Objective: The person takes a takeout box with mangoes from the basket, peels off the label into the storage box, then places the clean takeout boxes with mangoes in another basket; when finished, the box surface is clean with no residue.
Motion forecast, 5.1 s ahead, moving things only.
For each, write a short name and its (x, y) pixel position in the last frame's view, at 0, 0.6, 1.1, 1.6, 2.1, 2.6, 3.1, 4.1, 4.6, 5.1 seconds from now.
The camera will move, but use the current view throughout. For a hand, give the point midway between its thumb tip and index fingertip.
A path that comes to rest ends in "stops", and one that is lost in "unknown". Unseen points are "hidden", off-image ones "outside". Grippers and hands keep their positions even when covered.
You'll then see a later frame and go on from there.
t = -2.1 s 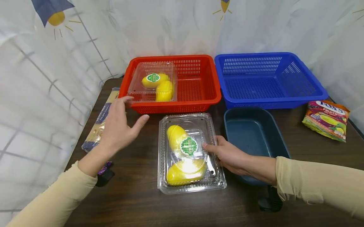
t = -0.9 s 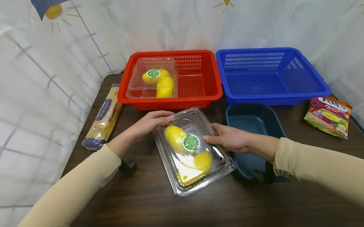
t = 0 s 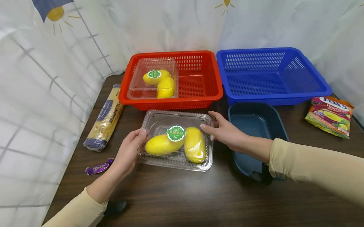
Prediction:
round green and white label: (176, 133) (181, 137) (182, 137) (181, 137) (181, 137) (182, 138) (182, 139) (183, 139) (183, 138) (181, 135)
left hand: (138, 131) (140, 126) (146, 125) stops
right hand: (200, 119) (202, 121) (203, 120) (191, 122) (171, 139) (170, 141) (170, 142) (171, 142) (170, 140) (170, 132)

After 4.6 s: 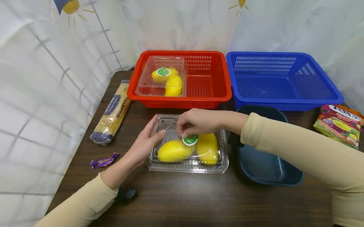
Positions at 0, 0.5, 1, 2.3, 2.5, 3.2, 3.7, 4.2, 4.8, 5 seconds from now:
round green and white label: (190, 138) (188, 135) (227, 115) (247, 132) (247, 132) (246, 132) (246, 136) stops
right hand: (177, 138) (178, 131) (226, 109) (243, 127) (243, 127) (243, 127) (262, 115) (286, 129) (284, 131) (283, 132)

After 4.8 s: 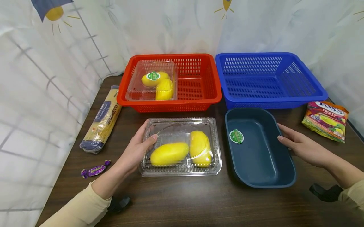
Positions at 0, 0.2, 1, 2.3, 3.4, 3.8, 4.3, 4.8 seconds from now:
right hand: (274, 130) (273, 130) (273, 127) (197, 119) (193, 127) (194, 126) (195, 125) (193, 130)

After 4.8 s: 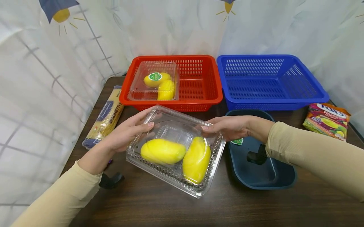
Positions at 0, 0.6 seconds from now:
clear takeout box with two mangoes: (177, 149) (182, 155)
left hand: (149, 115) (159, 114)

